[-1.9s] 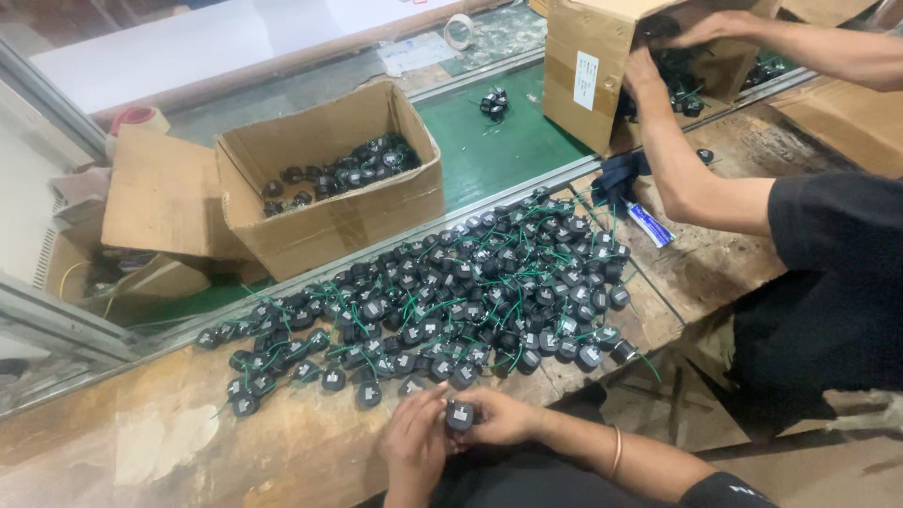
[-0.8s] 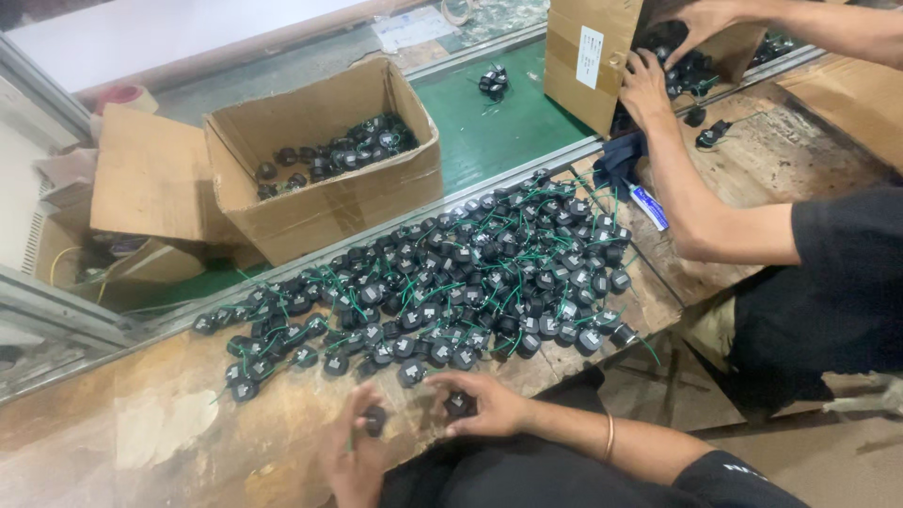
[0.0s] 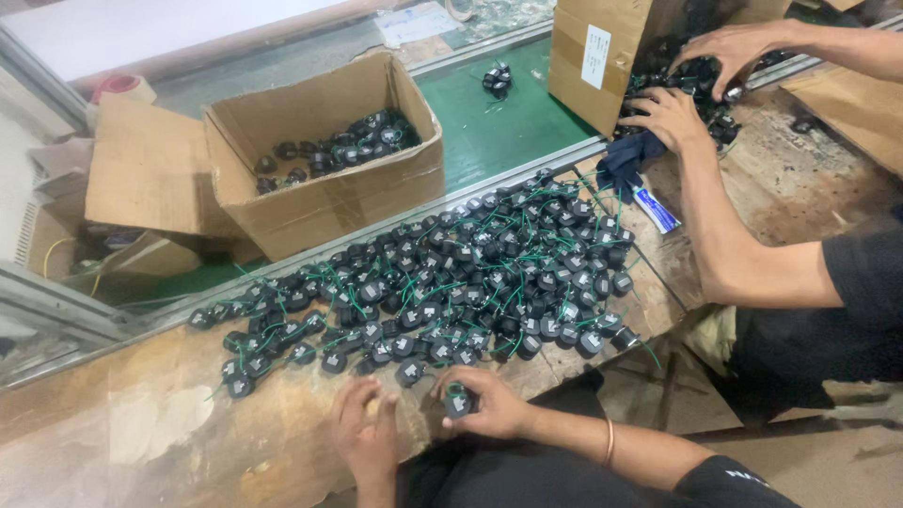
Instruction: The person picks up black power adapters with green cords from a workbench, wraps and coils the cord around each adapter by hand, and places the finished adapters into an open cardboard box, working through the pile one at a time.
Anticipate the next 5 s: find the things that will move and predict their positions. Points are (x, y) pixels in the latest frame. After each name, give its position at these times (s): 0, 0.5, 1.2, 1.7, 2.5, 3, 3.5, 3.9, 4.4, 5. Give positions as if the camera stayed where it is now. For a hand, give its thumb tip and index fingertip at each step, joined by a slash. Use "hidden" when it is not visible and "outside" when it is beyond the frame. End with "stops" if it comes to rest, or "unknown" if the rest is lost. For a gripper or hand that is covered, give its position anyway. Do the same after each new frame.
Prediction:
black adapter with green cord: (409, 371) (408, 386) (459, 407) (471, 405) (470, 395) (473, 401) (435, 279) hidden hidden hidden
black adapter with green cord: (364, 367) (364, 367) (364, 367) (364, 367) (383, 404) (445, 407) (399, 287) hidden hidden hidden
black adapter with green cord: (334, 361) (334, 361) (334, 361) (334, 361) (334, 361) (334, 361) (334, 361) (343, 368) (351, 381) (443, 390)
left hand: (408, 395)/(387, 384) (415, 406)/(403, 383) (448, 406)/(446, 399) (350, 392)/(328, 378) (408, 407)/(387, 383) (456, 405)/(440, 404) (336, 383)/(309, 374) (349, 375)/(332, 361) (349, 393)/(337, 385) (436, 386)/(426, 382)
right hand: (444, 426)/(442, 399) (450, 407)/(438, 404) (456, 427)/(443, 399) (443, 435)/(454, 411) (449, 426)/(434, 379) (453, 424)/(444, 390) (408, 305)/(399, 278) (321, 147)/(315, 127) (433, 383)/(406, 345) (447, 408)/(435, 383)

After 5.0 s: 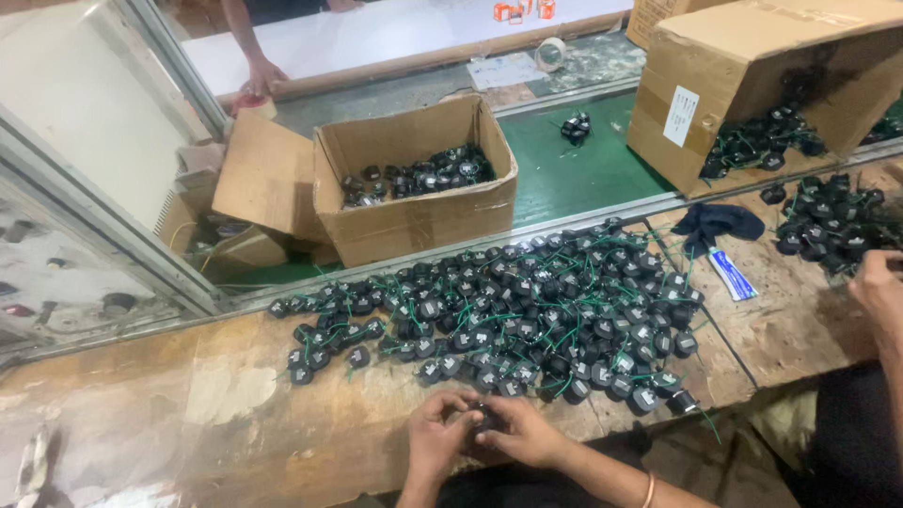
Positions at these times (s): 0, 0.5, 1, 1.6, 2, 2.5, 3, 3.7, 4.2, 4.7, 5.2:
black adapter with green cord: (358, 357) (358, 357) (371, 367) (494, 421) (497, 439) (491, 431) (471, 445) (480, 450) (488, 439) hidden hidden
black adapter with green cord: hidden hidden hidden hidden hidden hidden hidden hidden (351, 414) (496, 426) (501, 395)
bunch of black adapters with green cords: (315, 343) (315, 343) (315, 343) (315, 343) (315, 343) (318, 337) (364, 352) (355, 365) stops
left hand: (474, 416)/(465, 410) (337, 389)/(318, 380) (370, 381)/(369, 368) (483, 424)/(485, 416) (486, 430)/(473, 426) (326, 299)/(301, 285) (389, 356)/(360, 335) (359, 409)/(340, 398) (342, 426)/(337, 418) (484, 433)/(488, 419) (388, 424)/(375, 415)
right hand: (482, 440)/(473, 412) (480, 442)/(475, 416) (491, 443)/(469, 408) (487, 438)/(478, 412) (486, 453)/(481, 431) (483, 448)/(466, 408) (468, 469)/(455, 465) (470, 460)/(461, 457) (471, 456)/(461, 431) (486, 452)/(478, 417) (479, 423)/(486, 398)

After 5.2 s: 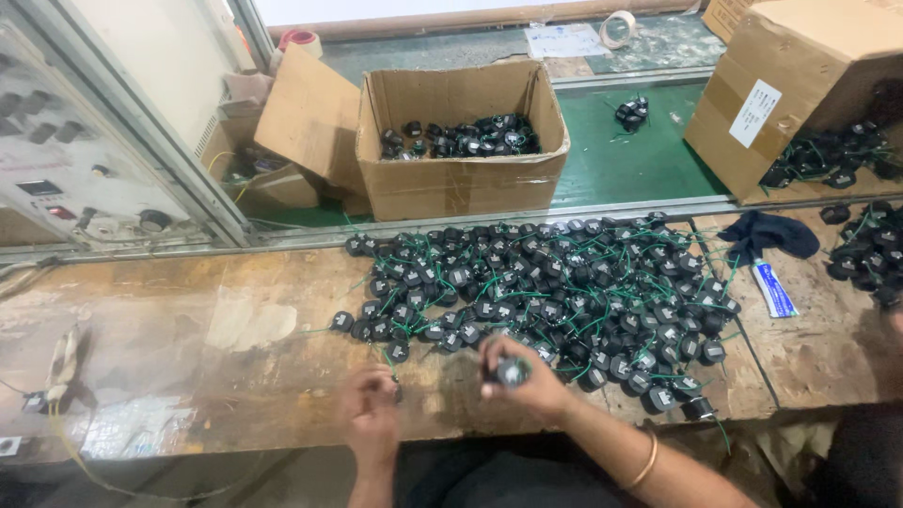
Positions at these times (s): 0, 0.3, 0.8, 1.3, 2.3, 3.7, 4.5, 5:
black adapter with green cord: (511, 371) (478, 132) hidden hidden hidden hidden hidden hidden
black adapter with green cord: (394, 391) (394, 391) (394, 391) (394, 391) (382, 387) (494, 393) (495, 384) hidden
black adapter with green cord: (397, 351) (418, 362) (452, 380) (486, 397) (489, 410) hidden hidden hidden
black adapter with green cord: hidden hidden (398, 352) (398, 352) (398, 352) (398, 352) (421, 378) (494, 398)
left hand: (395, 380)/(384, 370) (379, 361)/(381, 340) (342, 352)/(344, 339) (476, 369)/(485, 360) (393, 384)/(381, 363) (385, 361)/(380, 342) (412, 374)/(417, 370) (482, 411)/(478, 401)
right hand: (485, 394)/(495, 372) (453, 135)/(462, 112) (461, 329)/(447, 306) (479, 419)/(469, 373) (480, 423)/(463, 402) (479, 414)/(478, 383) (483, 408)/(476, 364) (481, 419)/(478, 388)

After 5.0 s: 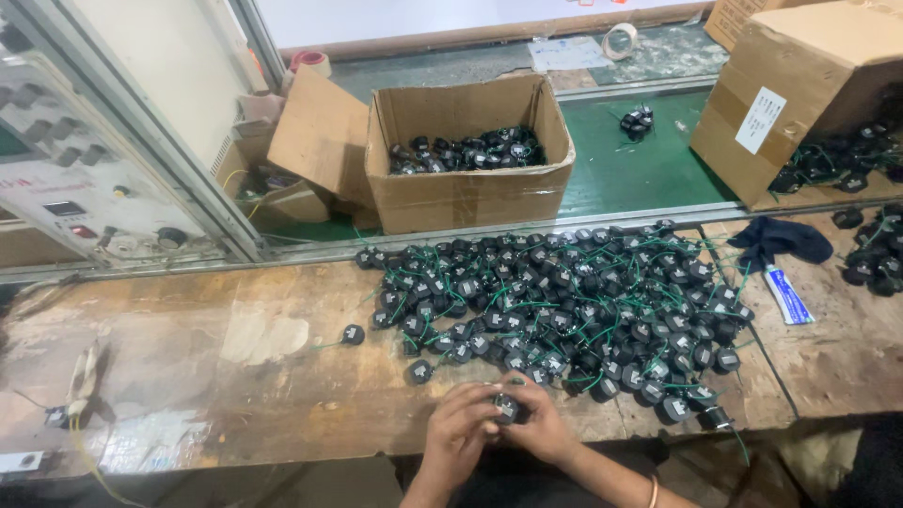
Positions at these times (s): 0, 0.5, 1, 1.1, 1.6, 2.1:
black adapter with green cord: (505, 409) (523, 411) (516, 414) (515, 415) (518, 421) (513, 429)
black adapter with green cord: (419, 371) (419, 371) (406, 387) (406, 400) (493, 419) (488, 427)
left hand: (494, 423)/(489, 413) (410, 356)/(394, 340) (418, 398)/(407, 366) (417, 405)/(408, 384) (493, 399)/(496, 390) (482, 409)/(470, 411)
right hand: (492, 431)/(489, 400) (489, 433)/(506, 412) (486, 436)/(498, 417) (485, 437)/(496, 418) (495, 440)/(490, 397) (487, 450)/(484, 412)

